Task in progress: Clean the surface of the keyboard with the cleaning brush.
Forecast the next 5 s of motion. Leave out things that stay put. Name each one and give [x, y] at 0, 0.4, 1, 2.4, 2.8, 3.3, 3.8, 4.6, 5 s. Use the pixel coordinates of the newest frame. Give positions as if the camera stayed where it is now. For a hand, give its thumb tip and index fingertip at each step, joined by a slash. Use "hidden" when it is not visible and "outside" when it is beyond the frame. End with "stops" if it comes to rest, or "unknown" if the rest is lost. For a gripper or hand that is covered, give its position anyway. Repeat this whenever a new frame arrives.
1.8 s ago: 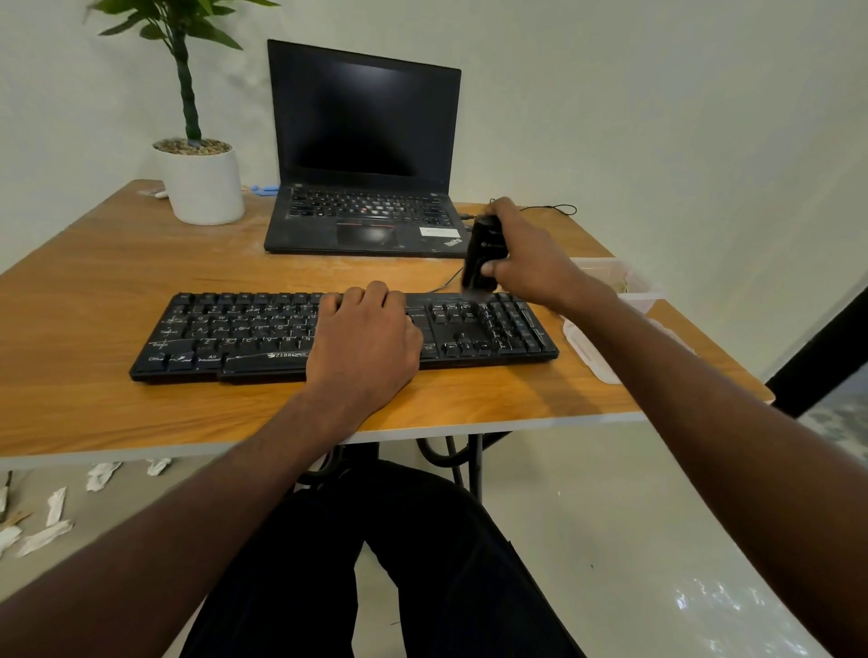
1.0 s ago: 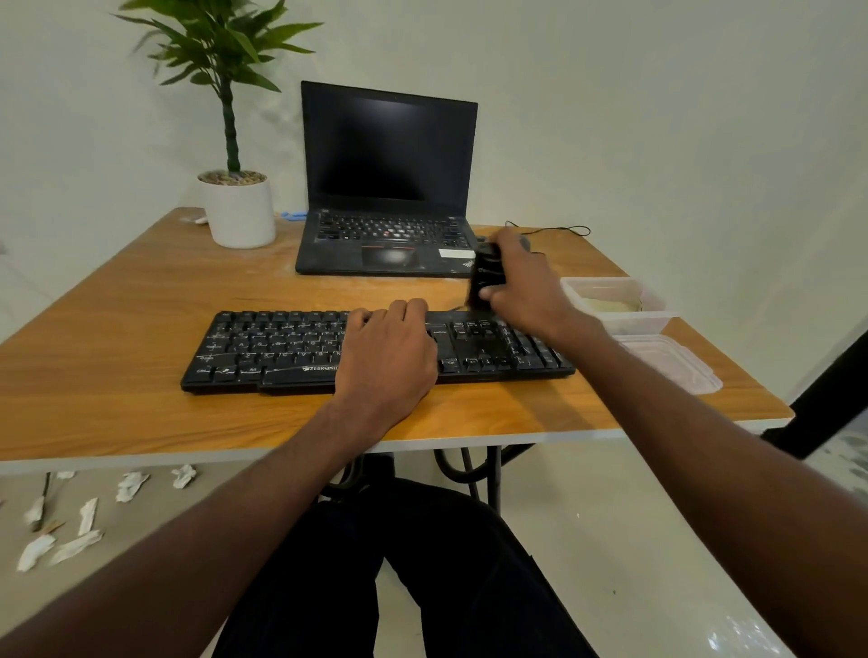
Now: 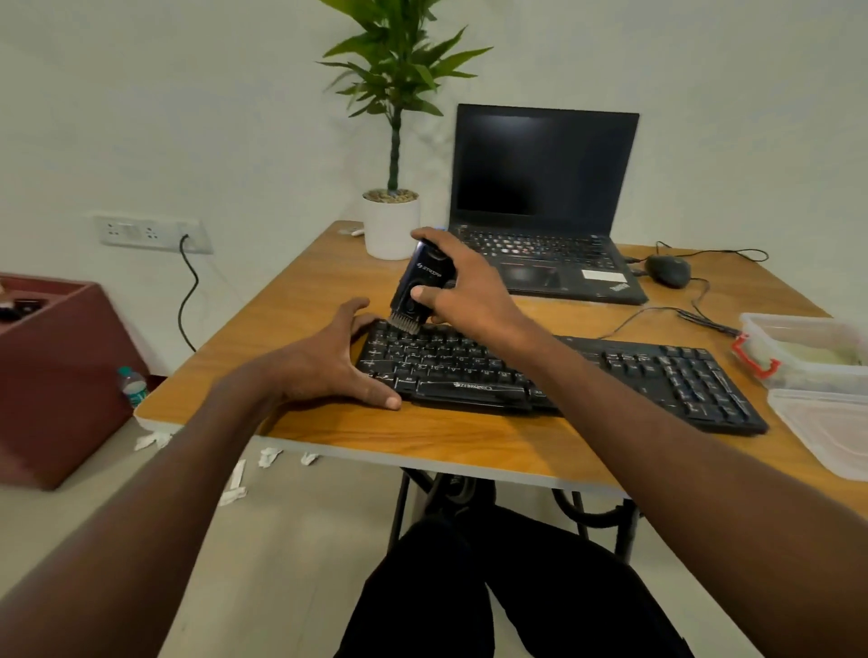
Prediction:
black cleaning brush: [420, 285] [400, 296] [385, 296] [379, 291] [374, 298] [411, 296] [439, 297] [452, 294] [434, 303]
right hand: [414, 290]/[414, 228] [399, 309]/[366, 259] [383, 298]/[364, 256] [378, 308]/[357, 258] [381, 307]/[359, 262] [414, 307]/[389, 258] [432, 305]/[412, 257] [448, 306]/[422, 258] [444, 312]/[418, 260]

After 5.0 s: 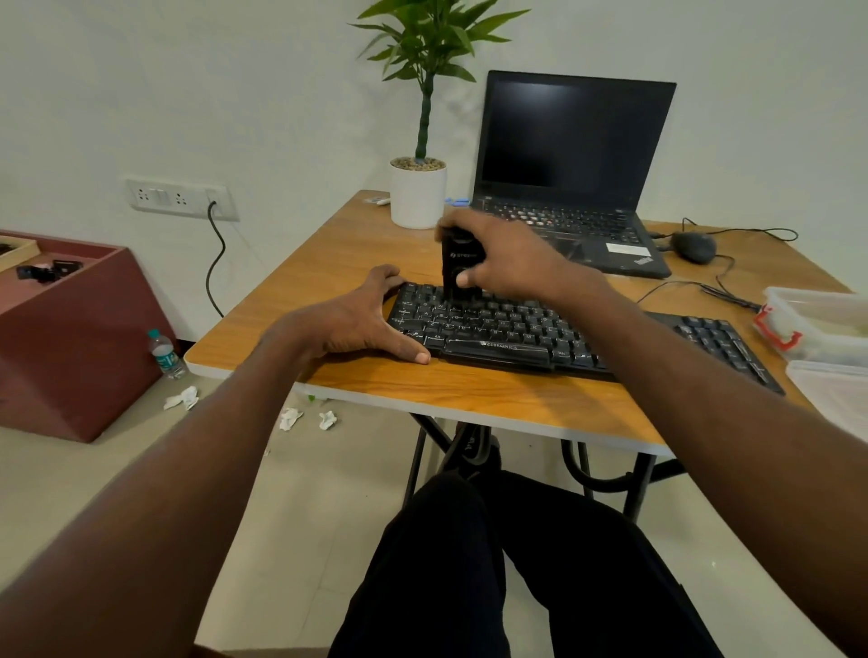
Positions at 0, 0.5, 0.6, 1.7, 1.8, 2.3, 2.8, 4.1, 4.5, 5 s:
black cleaning brush: [460, 266] [491, 263] [509, 271] [481, 254] [464, 259] [433, 259] [500, 254] [581, 281] [602, 275] [602, 281]
left hand: [427, 360]/[407, 270] [450, 266]/[425, 250] [441, 267]/[421, 251] [420, 263]/[419, 261] [406, 253]/[411, 258] [388, 233]/[404, 255] [450, 267]/[439, 249] [488, 292]/[476, 283] stops
right hand: [469, 274]/[446, 223] [491, 271]/[481, 208] [516, 273]/[498, 217] [481, 277]/[473, 221] [459, 280]/[450, 223] [431, 271]/[416, 218] [504, 267]/[488, 214] [584, 297]/[569, 241] [592, 289]/[580, 231] [615, 301]/[598, 245]

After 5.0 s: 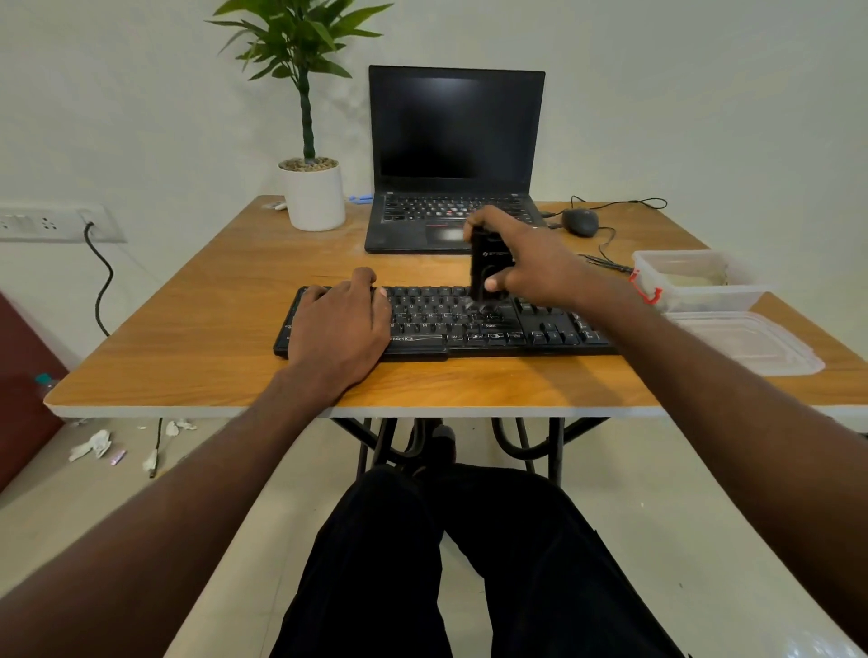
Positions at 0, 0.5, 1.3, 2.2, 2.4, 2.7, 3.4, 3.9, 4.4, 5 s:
black cleaning brush: [487, 263] [553, 247] [559, 261] [551, 263] [575, 270] [558, 271] [534, 281] [594, 266] [581, 276] [572, 276]
left hand: [381, 286]/[374, 283] [401, 277]/[394, 271] [489, 303]/[477, 294] [490, 306]/[477, 294] [489, 306]/[477, 293] [488, 306]/[475, 294] [488, 305]/[476, 295] [478, 313]/[472, 283] [513, 314]/[492, 266] [501, 322]/[490, 271]
right hand: [501, 280]/[478, 230] [557, 265]/[546, 198] [565, 288]/[566, 224] [559, 291]/[560, 230] [584, 289]/[593, 224] [568, 292]/[570, 224] [548, 298]/[541, 233] [601, 291]/[612, 220] [597, 300]/[590, 232] [589, 306]/[585, 237]

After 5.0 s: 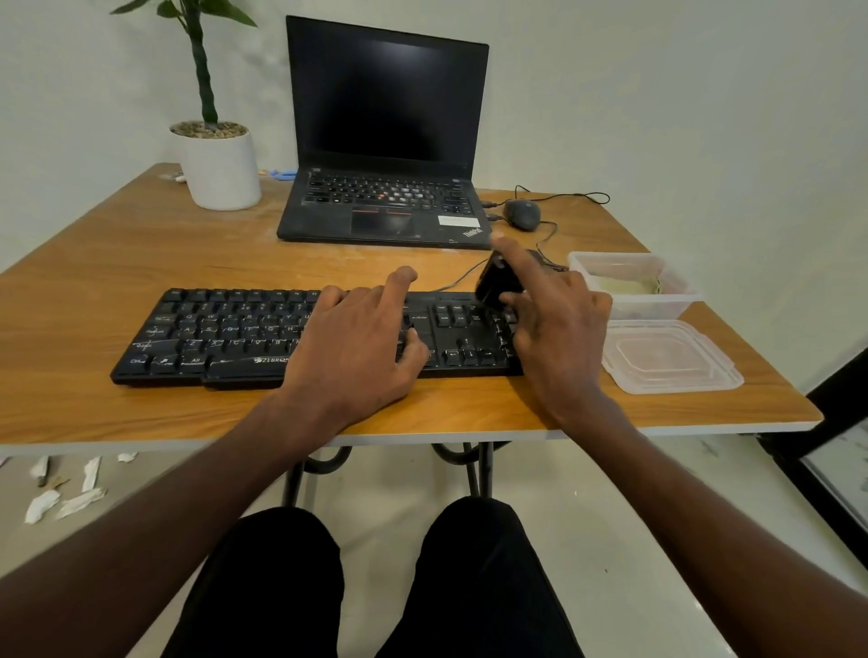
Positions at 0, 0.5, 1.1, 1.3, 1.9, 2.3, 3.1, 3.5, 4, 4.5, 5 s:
black cleaning brush: [499, 279] [547, 277] [555, 275] [537, 276] [513, 281] [520, 273] [563, 274] [543, 260] [333, 241] [142, 261] [152, 270]
left hand: [419, 329]/[409, 270] [418, 328]/[408, 272] [415, 330]/[405, 274] [414, 329]/[406, 275] [413, 329]/[405, 277] [414, 329]/[405, 279] [414, 328]/[405, 280] [402, 307]/[386, 263] [182, 371]/[170, 263] [194, 395]/[151, 247] [196, 391]/[151, 252]
right hand: [518, 312]/[513, 236] [558, 307]/[564, 226] [560, 300]/[567, 225] [551, 300]/[547, 230] [535, 306]/[519, 235] [537, 301]/[531, 228] [572, 304]/[577, 231] [553, 278]/[581, 212] [324, 252]/[337, 177] [128, 270]/[118, 189] [146, 278]/[89, 206]

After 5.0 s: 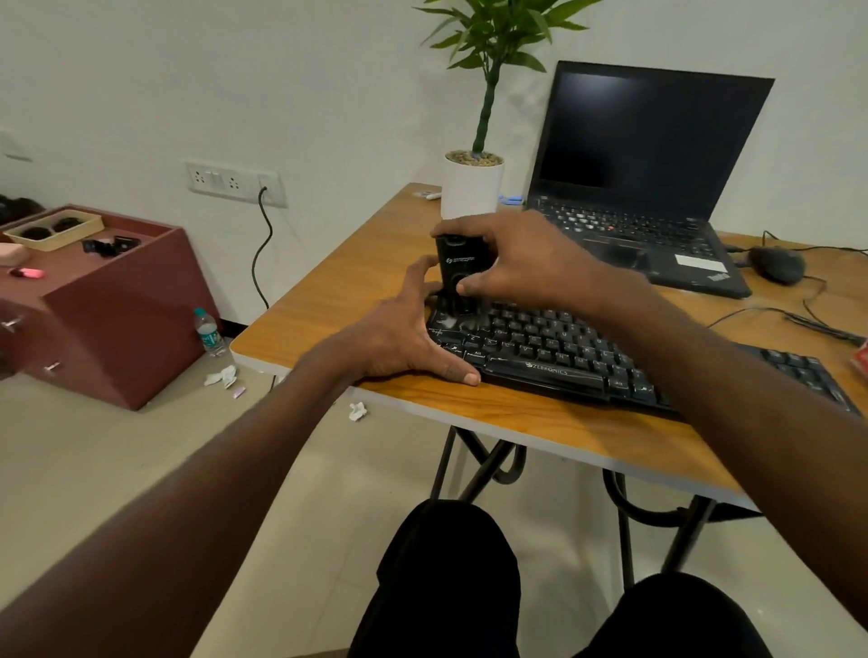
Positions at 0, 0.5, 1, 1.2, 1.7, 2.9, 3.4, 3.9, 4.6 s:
black cleaning brush: [462, 273] [468, 270] [522, 286] [473, 265] [551, 285] [447, 283] [524, 270] [492, 275] [568, 289]
left hand: [480, 380]/[451, 258] [482, 381]/[454, 263] [481, 383]/[453, 267] [482, 383]/[456, 268] [478, 382]/[454, 271] [484, 381]/[452, 265] [481, 383]/[454, 274] stops
right hand: [459, 278]/[434, 217] [464, 280]/[448, 216] [519, 290]/[484, 234] [478, 286]/[456, 222] [546, 285]/[525, 234] [451, 295]/[430, 232] [511, 275]/[493, 222] [495, 293]/[477, 233] [583, 291]/[562, 237]

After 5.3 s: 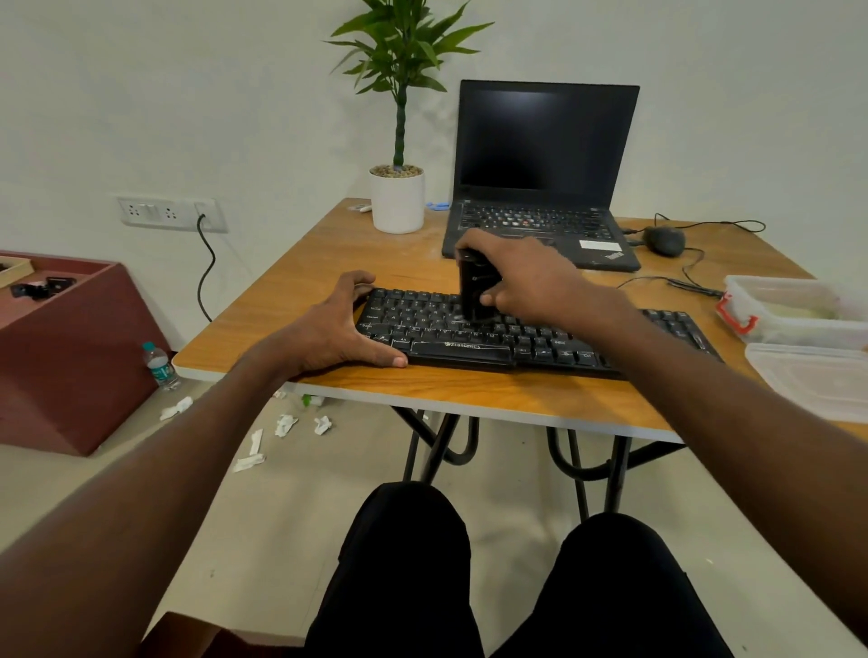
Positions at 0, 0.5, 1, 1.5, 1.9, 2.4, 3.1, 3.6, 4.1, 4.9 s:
black cleaning brush: [476, 285] [485, 275] [518, 276] [575, 281] [573, 289] [590, 284] [612, 297] [612, 292] [651, 288] [683, 296]
left hand: [403, 365]/[379, 281] [438, 282]/[423, 263] [455, 304]/[450, 305] [453, 303]/[446, 304] [454, 303]/[445, 304] [453, 303]/[446, 303] [454, 301]/[446, 304] [576, 323]/[564, 315] [570, 332]/[560, 324] [570, 336]/[569, 321]
right hand: [485, 298]/[460, 253] [491, 291]/[472, 234] [524, 293]/[508, 234] [576, 280]/[557, 235] [588, 300]/[562, 251] [604, 302]/[586, 251] [630, 300]/[621, 252] [615, 309]/[609, 252] [655, 298]/[649, 244] [702, 311]/[693, 255]

